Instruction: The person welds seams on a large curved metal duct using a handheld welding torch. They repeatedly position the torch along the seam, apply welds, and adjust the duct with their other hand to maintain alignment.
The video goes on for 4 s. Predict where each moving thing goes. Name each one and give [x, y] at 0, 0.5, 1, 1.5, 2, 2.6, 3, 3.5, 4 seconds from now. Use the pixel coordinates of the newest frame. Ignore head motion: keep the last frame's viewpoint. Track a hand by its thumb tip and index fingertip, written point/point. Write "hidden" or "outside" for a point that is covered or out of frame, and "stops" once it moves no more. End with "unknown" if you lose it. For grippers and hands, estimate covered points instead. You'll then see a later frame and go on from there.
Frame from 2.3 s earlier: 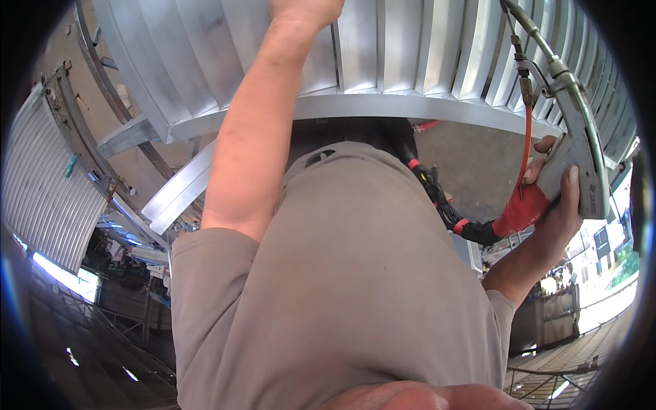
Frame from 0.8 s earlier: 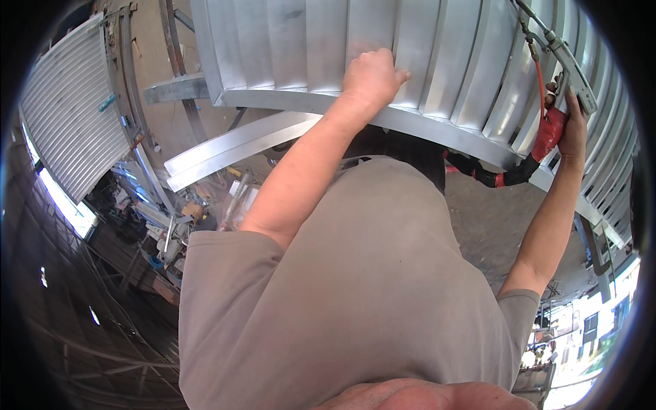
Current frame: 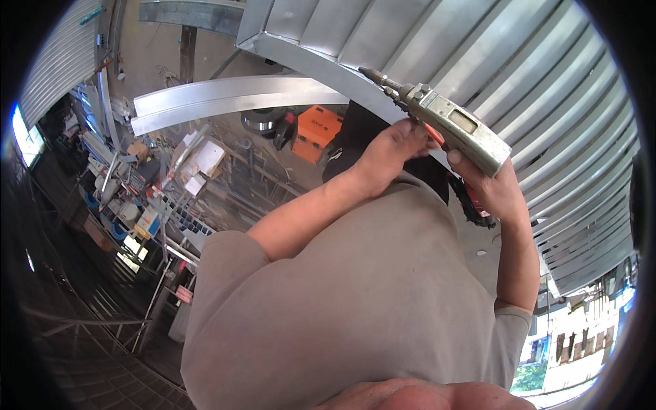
handheld welding torch with red-taped grip: [457, 127] [438, 111] [438, 113] [438, 113] [437, 111] [499, 139] [565, 218] [553, 236] [573, 195]
left hand: [428, 132]/[435, 129] [415, 115]/[411, 126] [418, 119]/[412, 123] [419, 121]/[415, 122] [420, 118]/[412, 126] [431, 154]/[430, 153] [473, 114]/[461, 93] [476, 115]/[456, 93] [473, 115]/[447, 97]
right hand: [449, 159]/[452, 120] [427, 135]/[432, 99] [425, 139]/[433, 98] [424, 140]/[433, 99] [425, 139]/[431, 98] [487, 165]/[491, 133] [556, 232]/[556, 204] [545, 246]/[550, 222] [573, 200]/[562, 183]

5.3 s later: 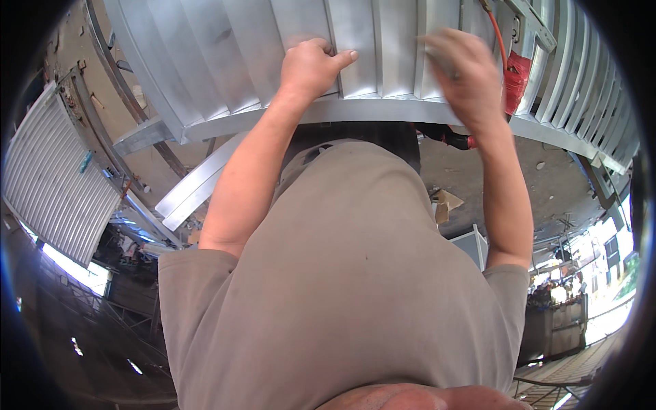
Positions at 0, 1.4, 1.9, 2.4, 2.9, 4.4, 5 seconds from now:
left hand: [355, 56]/[329, 65] [361, 65]/[342, 69] [353, 64]/[339, 60] [336, 57]/[321, 67] [343, 66]/[325, 75] stops
right hand: [434, 58]/[429, 41] [349, 45]/[345, 39] [337, 48]/[317, 36] [425, 97]/[427, 88] [391, 54]/[396, 47] [379, 56]/[384, 48] [376, 56]/[381, 48]

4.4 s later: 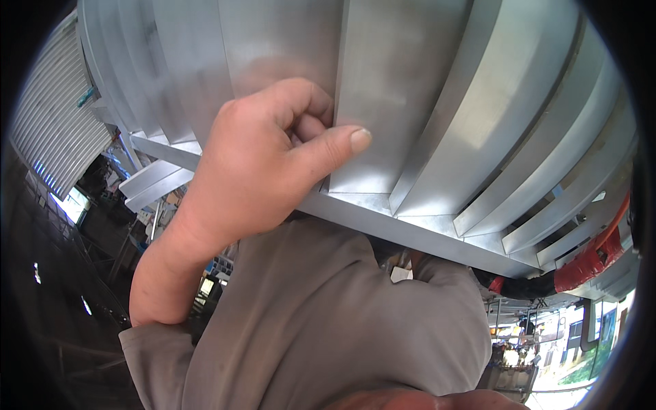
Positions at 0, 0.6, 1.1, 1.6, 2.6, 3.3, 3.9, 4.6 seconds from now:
handheld welding torch with red-taped grip: [615, 238] [615, 238] [615, 238] [615, 238] [615, 238] hidden hidden [67, 319]
left hand: [352, 140]/[324, 127] [351, 137]/[320, 130] [349, 123]/[329, 127] [343, 126]/[317, 124] [338, 265]/[340, 247] [395, 292]/[430, 258] [376, 339]/[391, 317] [358, 382]/[388, 354]
right hand: [420, 91]/[430, 82] [415, 89]/[426, 81] [420, 94]/[430, 86] [421, 100]/[431, 93] [556, 297]/[571, 269] [578, 360]/[600, 320] unknown

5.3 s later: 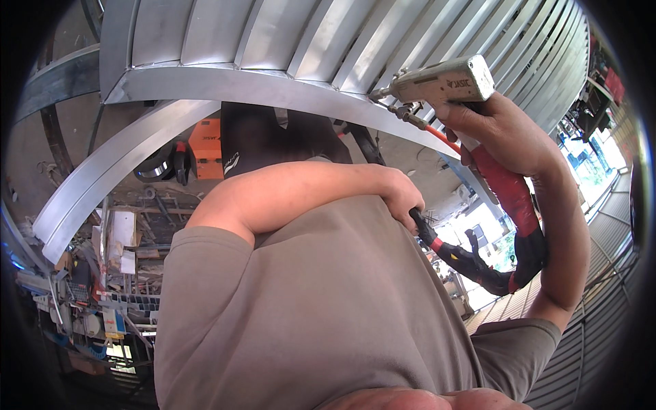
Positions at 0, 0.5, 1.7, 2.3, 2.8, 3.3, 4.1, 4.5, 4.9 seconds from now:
handheld welding torch with red-taped grip: [447, 86] [442, 80] [442, 81] [567, 140] [538, 188] [529, 164] [529, 164] [531, 162] [549, 173]
left hand: [411, 237]/[405, 217] [413, 237]/[409, 219] [418, 240]/[416, 221] [402, 214]/[398, 197] [417, 81]/[407, 58] [424, 71]/[409, 52] [437, 60]/[418, 40] [435, 57]/[415, 41] [439, 60]/[418, 45]
right hand: [441, 109]/[439, 111] [435, 104]/[438, 104] [438, 112]/[444, 112] [572, 176]/[551, 154] [539, 204]/[524, 178] [527, 175]/[512, 157] [526, 174]/[513, 156] [529, 173]/[514, 156] [549, 186]/[530, 166]

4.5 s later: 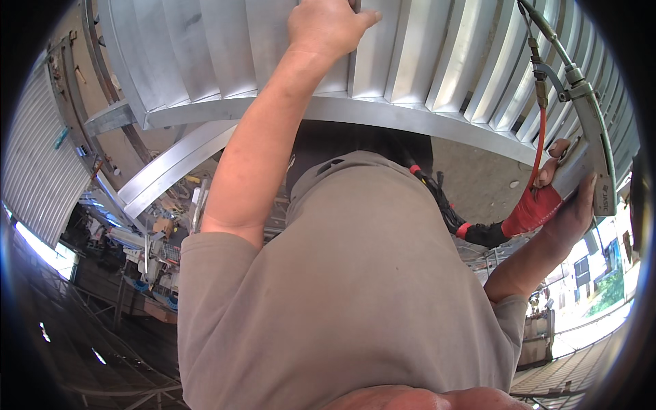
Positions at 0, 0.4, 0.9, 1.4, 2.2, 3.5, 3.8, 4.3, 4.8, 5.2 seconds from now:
handheld welding torch with red-taped grip: [588, 150] [622, 174] [518, 156] [395, 85] [374, 71] [352, 71] [381, 73] [361, 72] [509, 125] [546, 170]
left hand: [375, 14]/[348, 8] [378, 14]/[352, 11] [380, 16]/[353, 12] [371, 8]/[372, 11] [379, 4]/[384, 11] [381, 5]/[387, 11] [382, 4]/[386, 9] outside/[366, 1] outside [411, 38]/[400, 16]
right hand: [591, 176]/[565, 142] [623, 206]/[593, 161] [516, 207]/[520, 172] [372, 114]/[401, 106] [347, 100]/[389, 105] [318, 102]/[371, 104] [354, 109]/[400, 115] [330, 111]/[375, 96] [486, 155]/[490, 146] [537, 193]/[526, 172]

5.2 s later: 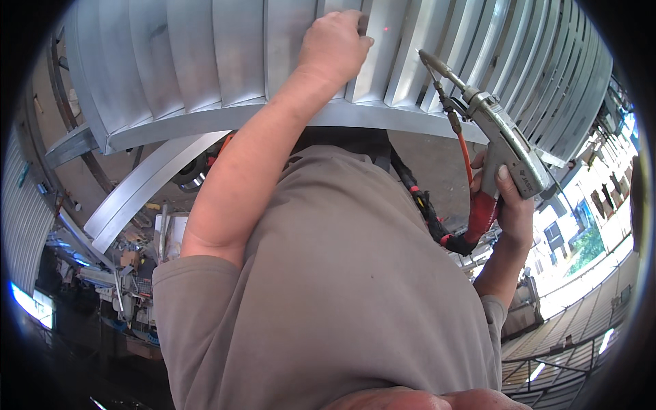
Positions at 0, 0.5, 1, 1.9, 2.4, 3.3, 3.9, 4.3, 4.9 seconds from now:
handheld welding torch with red-taped grip: [506, 146] [509, 139] [520, 142] [519, 140] [503, 145] [425, 87] [394, 80] stops
left hand: [369, 40]/[358, 19] [395, 1]/outside [401, 17]/outside [376, 20]/[354, 11] [391, 21]/[370, 13] [380, 13]/[379, 15] [386, 11]/[388, 15] stops
right hand: [501, 167]/[488, 151] [507, 161]/[494, 138] [518, 162]/[502, 147] [514, 165]/[499, 143] [499, 177]/[491, 157] [414, 114]/[426, 115] [369, 106]/[402, 111] [358, 103]/[396, 107] [361, 109]/[399, 111]

